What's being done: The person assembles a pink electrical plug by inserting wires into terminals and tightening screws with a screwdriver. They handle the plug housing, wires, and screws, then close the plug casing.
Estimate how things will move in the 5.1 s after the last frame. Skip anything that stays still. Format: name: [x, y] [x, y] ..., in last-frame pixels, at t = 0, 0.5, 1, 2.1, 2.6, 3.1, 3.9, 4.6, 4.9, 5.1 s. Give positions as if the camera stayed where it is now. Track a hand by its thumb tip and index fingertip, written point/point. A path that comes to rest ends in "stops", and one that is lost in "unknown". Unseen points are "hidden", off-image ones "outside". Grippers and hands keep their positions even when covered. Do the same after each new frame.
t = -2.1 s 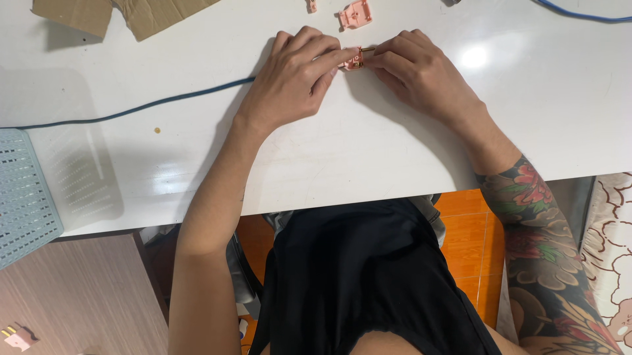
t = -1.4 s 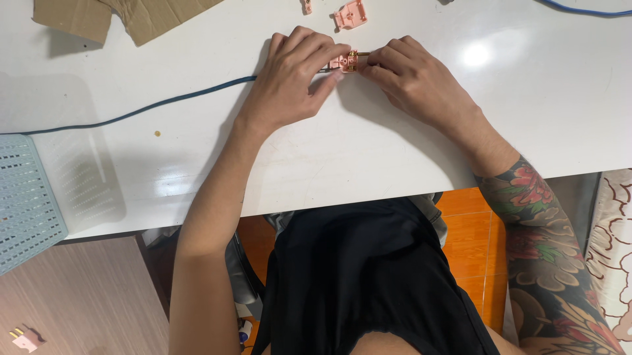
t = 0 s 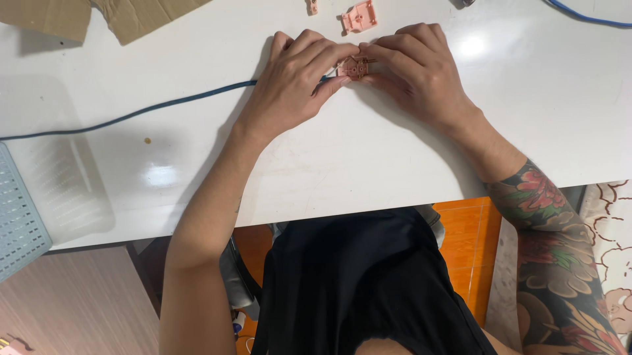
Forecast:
dark blue power cord: [178, 101] [174, 101] [170, 106] [170, 106] [167, 107] [172, 107] [174, 110] [167, 117] [166, 126] [167, 128]
left hand: [349, 73]/[354, 52] [345, 74]/[346, 60] [344, 72]/[343, 66] [326, 56]/[346, 66] [323, 56]/[339, 71] [349, 64]/[334, 70] [341, 61]/[346, 58] [345, 66]/[344, 58] [343, 62]/[329, 59] [340, 63]/[321, 59]
right hand: [361, 72]/[363, 47] [358, 72]/[358, 57] [358, 69]/[358, 59] [356, 70]/[358, 60] [356, 70]/[359, 61] [357, 69]/[359, 61] [355, 71]/[356, 61] [394, 9]/outside [359, 1]/[359, 3] [332, 5]/outside

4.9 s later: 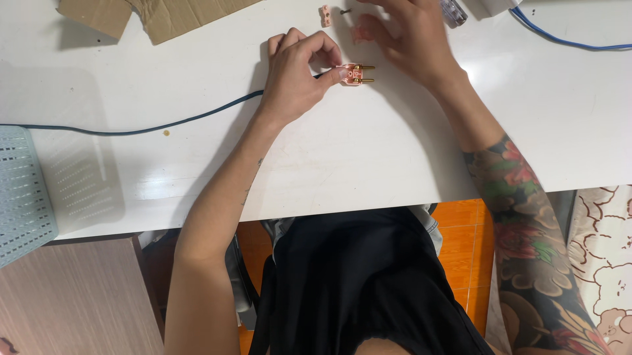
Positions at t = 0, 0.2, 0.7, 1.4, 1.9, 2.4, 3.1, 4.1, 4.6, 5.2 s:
small pink cord clamp: [325, 16] [328, 12] [357, 67] [355, 67] [342, 68] stops
clear-handled screwdriver: [452, 12] [452, 12] [452, 12] [452, 12] [452, 12] [435, 24] [407, 44] [378, 52] [370, 56] [383, 48]
left hand: [349, 70]/[337, 65] [347, 71]/[330, 65] [343, 68]/[330, 63] [344, 68]/[333, 64] [359, 80]/[359, 59] [359, 77]/[357, 65] [357, 75]/[351, 66] [362, 72]/[354, 67] stops
right hand: [365, 18]/[365, 19] [340, 22]/[342, 14] [359, 76]/[360, 57] [351, 77]/[356, 63] [356, 77]/[357, 63] unknown

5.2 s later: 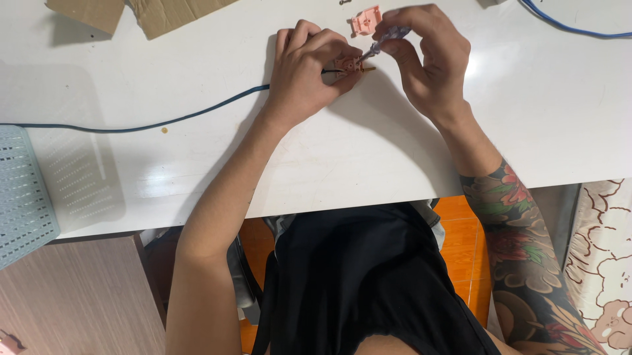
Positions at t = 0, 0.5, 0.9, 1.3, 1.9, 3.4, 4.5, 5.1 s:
pink plug body with brass prongs: [351, 65] [350, 66] [351, 66] [351, 65] hidden hidden [362, 67] [364, 68]
small pink cord clamp: [344, 64] [344, 66] [345, 66] [345, 64] hidden hidden [363, 67] [365, 68]
clear-handled screwdriver: [385, 40] [388, 41] [366, 48] [363, 50] [367, 52] [488, 35] hidden [427, 23]
dark blue power cord: [189, 116] [190, 117] [191, 115] [193, 113] [193, 112] [245, 112] [216, 113] [203, 120]
left hand: [363, 69]/[356, 56] [365, 69]/[355, 59] [361, 66]/[352, 59] [360, 66]/[349, 64] [360, 68]/[351, 61] [380, 67]/[378, 32] [363, 90]/[361, 35] [352, 66]/[348, 63]
right hand: [386, 30]/[387, 24] [370, 37]/[389, 22] [373, 39]/[360, 25] [366, 41]/[355, 25] [357, 53]/[348, 42] [397, 49]/[381, 43] unknown

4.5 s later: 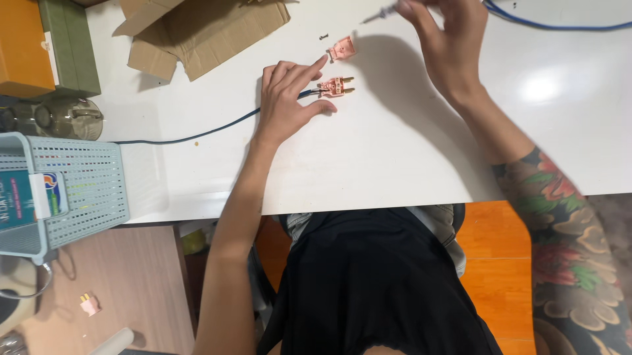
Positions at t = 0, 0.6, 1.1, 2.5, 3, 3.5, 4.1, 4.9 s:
pink plug body with brass prongs: [333, 87] [328, 87] [331, 83] [333, 85] [332, 87] [328, 86] [326, 87] [312, 71]
pink plug cover: [342, 48] [342, 48] [342, 48] [349, 65] [340, 69] [329, 80] [329, 84] [314, 69]
dark blue power cord: [208, 132] [198, 138] [200, 135] [200, 137] [200, 137] [198, 135] [200, 135] [196, 149]
left hand: [339, 107]/[327, 60] [316, 86]/[315, 84] [320, 81]/[317, 87] [319, 82]/[321, 80] [318, 85]/[318, 82] [313, 83]/[320, 79] [330, 91]/[327, 75] [312, 79]/[310, 57]

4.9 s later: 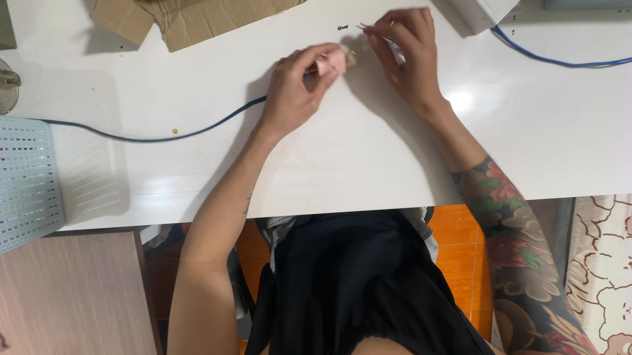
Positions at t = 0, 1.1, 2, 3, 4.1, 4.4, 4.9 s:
pink plug body with brass prongs: [335, 63] [308, 38] [314, 40] [318, 44] [301, 24] [316, 12] [340, 9]
pink plug cover: [332, 61] [306, 37] [312, 39] [316, 44] [298, 23] [312, 10] [337, 8]
small metal screw: [343, 27] [333, 26] [317, 46] hidden [346, 25] stops
dark blue power cord: [196, 133] [186, 145] [184, 141] [183, 139] [186, 129] [190, 128] [203, 122]
left hand: [334, 71]/[337, 48] [302, 43]/[300, 16] [312, 52]/[313, 23] [317, 54]/[318, 31] [300, 39]/[293, 25] [311, 23]/[306, 10] [333, 21]/[335, 11]
right hand: [370, 34]/[366, 33] [338, 20]/[345, 21] [320, 42]/[325, 38] [328, 38]/[322, 29] [352, 15]/[352, 14] [353, 15]/[356, 17] [354, 16]/[357, 18]

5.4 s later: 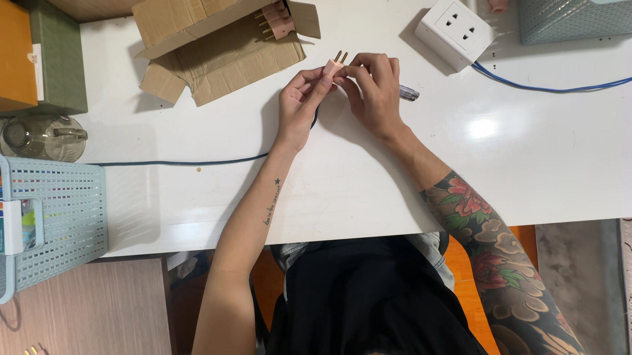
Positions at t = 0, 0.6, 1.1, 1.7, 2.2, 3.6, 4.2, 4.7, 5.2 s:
pink plug body with brass prongs: [333, 70] [331, 68] [296, 55] [314, 61] [318, 67] [325, 74] [334, 96] [337, 98] [341, 103]
pink plug cover: [331, 69] [329, 67] [294, 55] [312, 60] [317, 66] [320, 73] [331, 94] [335, 98] [339, 103]
clear-handled screwdriver: [406, 93] [406, 93] [388, 81] [366, 89] [363, 97] [361, 93] [357, 95] [355, 95] [361, 98]
small metal screw: [334, 77] [313, 66] [296, 57] [317, 64] [320, 71] hidden hidden hidden hidden
dark blue power cord: [221, 163] [218, 162] [202, 173] [212, 169] [214, 170] [215, 168] [217, 165] [218, 161] [222, 162]
left hand: [328, 78]/[330, 71] [321, 75]/[328, 68] [287, 60]/[293, 59] [307, 68]/[313, 63] [311, 72]/[316, 69] [322, 89]/[315, 85] [331, 105]/[323, 102] [325, 106]/[327, 107] [325, 107]/[332, 108]
right hand: [340, 70]/[343, 71] [337, 73]/[356, 58] [387, 81]/[388, 73] [364, 87]/[369, 86] [360, 92]/[363, 91] [357, 101]/[369, 93] [363, 99]/[362, 97] [361, 106]/[354, 101] [366, 101]/[362, 103]

